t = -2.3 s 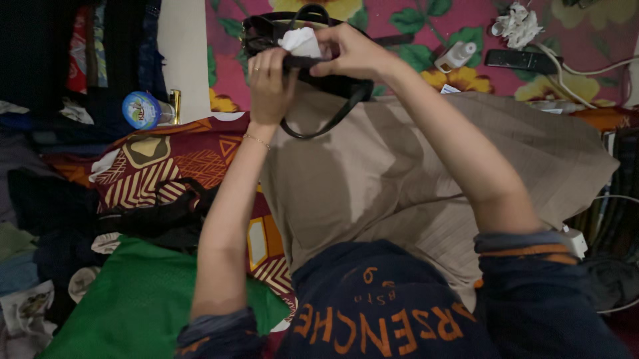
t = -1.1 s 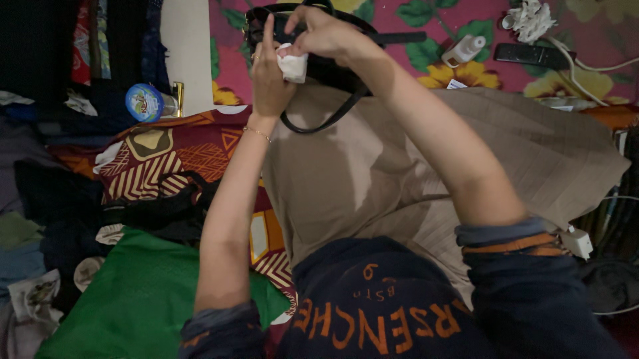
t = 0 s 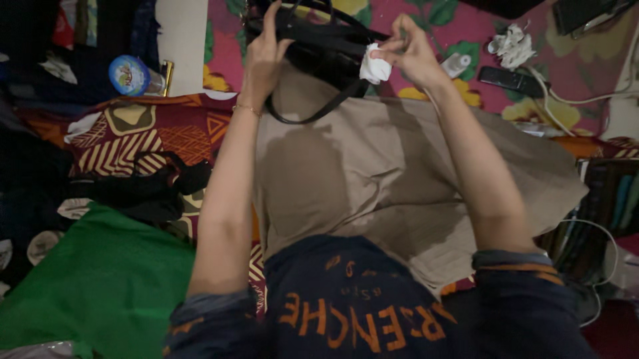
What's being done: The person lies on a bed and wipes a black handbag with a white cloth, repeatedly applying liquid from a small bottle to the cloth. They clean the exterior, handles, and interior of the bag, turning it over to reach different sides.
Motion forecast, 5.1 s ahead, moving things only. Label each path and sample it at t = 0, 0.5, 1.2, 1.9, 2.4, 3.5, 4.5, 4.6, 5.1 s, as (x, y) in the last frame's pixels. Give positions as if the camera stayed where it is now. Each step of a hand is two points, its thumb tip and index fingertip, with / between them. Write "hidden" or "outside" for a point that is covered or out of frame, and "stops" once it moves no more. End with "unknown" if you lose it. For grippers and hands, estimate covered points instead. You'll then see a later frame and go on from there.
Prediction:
white wiping cloth: (375, 64) (373, 43) (434, 33) (358, 67) (327, 28) (308, 64) outside outside (401, 17)
left hand: (289, 38)/(274, 1) (298, 47)/(286, 20) (285, 45)/(278, 31) (287, 42)/(270, 33) (304, 72)/(285, 48) (319, 81)/(302, 33) (270, 67)/(256, 57) (265, 65)/(255, 55) (324, 49)/(328, 42)
right hand: (375, 57)/(397, 39) (383, 31)/(398, 29) (456, 20)/(457, 26) (367, 73)/(372, 57) (342, 31)/(340, 17) (322, 57)/(296, 33) (556, 10)/outside (544, 3)/outside (413, 15)/outside

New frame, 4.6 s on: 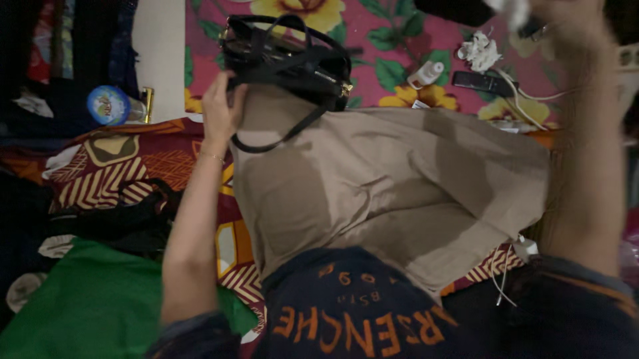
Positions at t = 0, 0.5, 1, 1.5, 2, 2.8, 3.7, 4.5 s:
black handbag with long strap: (288, 62) (296, 66) (309, 68) (305, 67) (306, 68) (303, 67) stops
white wiping cloth: (513, 10) (370, 35) (394, 85) (378, 75) (426, 48) (408, 62) (403, 47) (386, 56)
left hand: (244, 87)/(234, 78) (299, 69)/(303, 61) (390, 73)/(393, 26) (382, 50)/(373, 27) (371, 26)/(373, 27) (373, 27)/(381, 28) (384, 32)/(362, 13) (383, 33)/(364, 45)
right hand: (497, 14)/outside (380, 32)/(382, 11) (405, 90)/(410, 78) (383, 77)/(403, 71) (436, 48)/(446, 36) (408, 64)/(414, 55) (412, 49)/(399, 49) (382, 61)/(391, 44)

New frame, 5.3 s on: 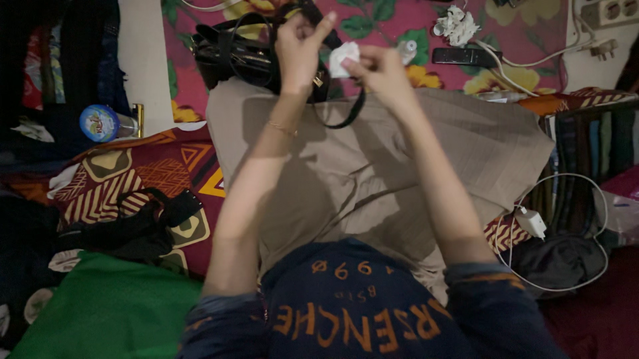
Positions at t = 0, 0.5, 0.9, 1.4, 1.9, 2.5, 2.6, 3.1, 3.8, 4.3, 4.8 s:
white wiping cloth: (343, 59) (379, 36) (343, 55) (366, 31) (346, 41) (357, 37) (357, 21) (390, 32) (395, 4) (361, 15) (362, 24)
left hand: (331, 17)/(317, 36) (334, 8)/(336, 16) (332, 3)/(329, 20) (329, 11)/outside (330, 10)/outside outside outside unknown
right hand: (351, 57)/(351, 51) (384, 38)/(373, 34) (348, 59)/(344, 58) (376, 25)/(364, 30) (350, 43)/(339, 44) (373, 41)/(366, 52) (359, 36)/(358, 54) (400, 37)/(406, 14) (396, 1)/outside (367, 11)/outside (364, 27)/outside

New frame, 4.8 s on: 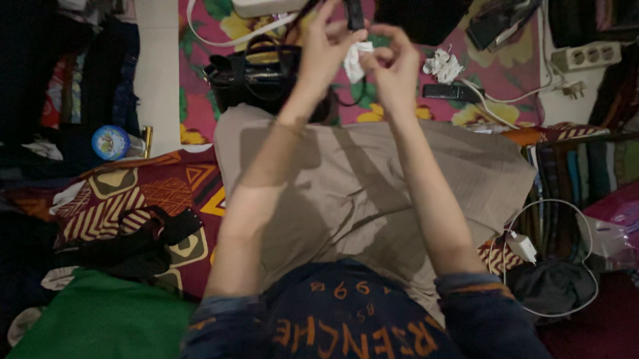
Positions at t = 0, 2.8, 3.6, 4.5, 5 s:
white wiping cloth: (356, 60) hidden (289, 78) (293, 92) (311, 75)
left hand: (361, 32)/outside (304, 74)/(302, 87) (275, 82)/(276, 63) (292, 58)/(304, 59) (294, 52)/(302, 46)
right hand: (358, 62)/(371, 31) (376, 2)/(373, 4) (289, 72)/(315, 64) (306, 85)/(312, 81) (317, 77)/(318, 69)

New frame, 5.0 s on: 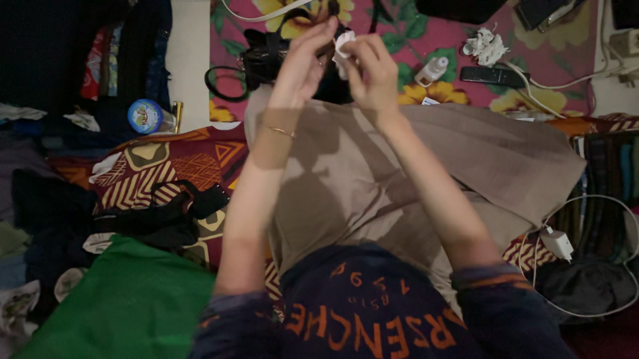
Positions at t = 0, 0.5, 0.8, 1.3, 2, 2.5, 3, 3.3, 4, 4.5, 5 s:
black handbag with long strap: (294, 64) (303, 67) (304, 63) (305, 70) (306, 67) (298, 69) (302, 76) stops
white wiping cloth: (343, 52) (369, 24) (361, 27) (348, 49) (361, 18) (342, 36) (355, 24) (349, 30) (348, 31) (356, 35) (370, 23)
left hand: (326, 25)/(334, 19) (337, 27)/(349, 27) (330, 34)/(343, 32) (326, 58)/(330, 37) (343, 58)/(337, 38) (350, 43)/(344, 17) (347, 58)/(342, 24) (346, 60)/(338, 13) (346, 52)/outside (345, 40)/(347, 15) (341, 36)/(350, 27)
right hand: (350, 54)/(351, 45) (381, 11)/(386, 4) (378, 13)/(378, 5) (357, 53)/(359, 43) (362, 39)/(360, 21) (356, 47)/(351, 30) (357, 50)/(351, 29) (352, 50)/(348, 32) (358, 44)/(359, 32) (370, 40)/(372, 22) (366, 41)/(368, 26)

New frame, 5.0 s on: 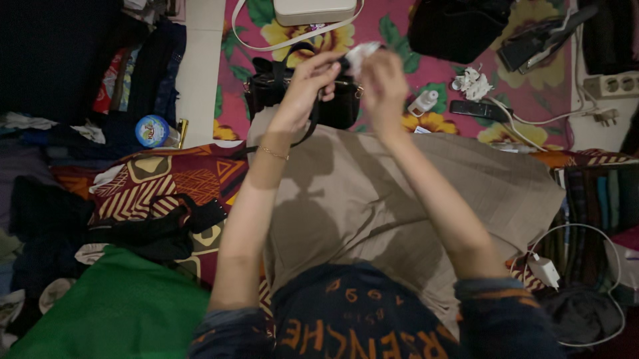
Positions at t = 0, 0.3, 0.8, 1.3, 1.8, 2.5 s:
black handbag with long strap: (302, 98) (302, 96) (296, 91) (297, 87) (291, 96) (316, 100)
white wiping cloth: (361, 57) (358, 63) (362, 64) (260, 107) (316, 79) (386, 48)
left hand: (335, 66)/(343, 60) (337, 62)/(344, 60) (317, 79)/(326, 98) (261, 120)/(268, 132) (306, 102)/(320, 92) (385, 10)/(395, 24)
right hand: (357, 72)/(359, 59) (363, 72)/(359, 45) (360, 68)/(376, 46) (269, 107)/(262, 100) (328, 84)/(323, 70) (384, 75)/(387, 61)

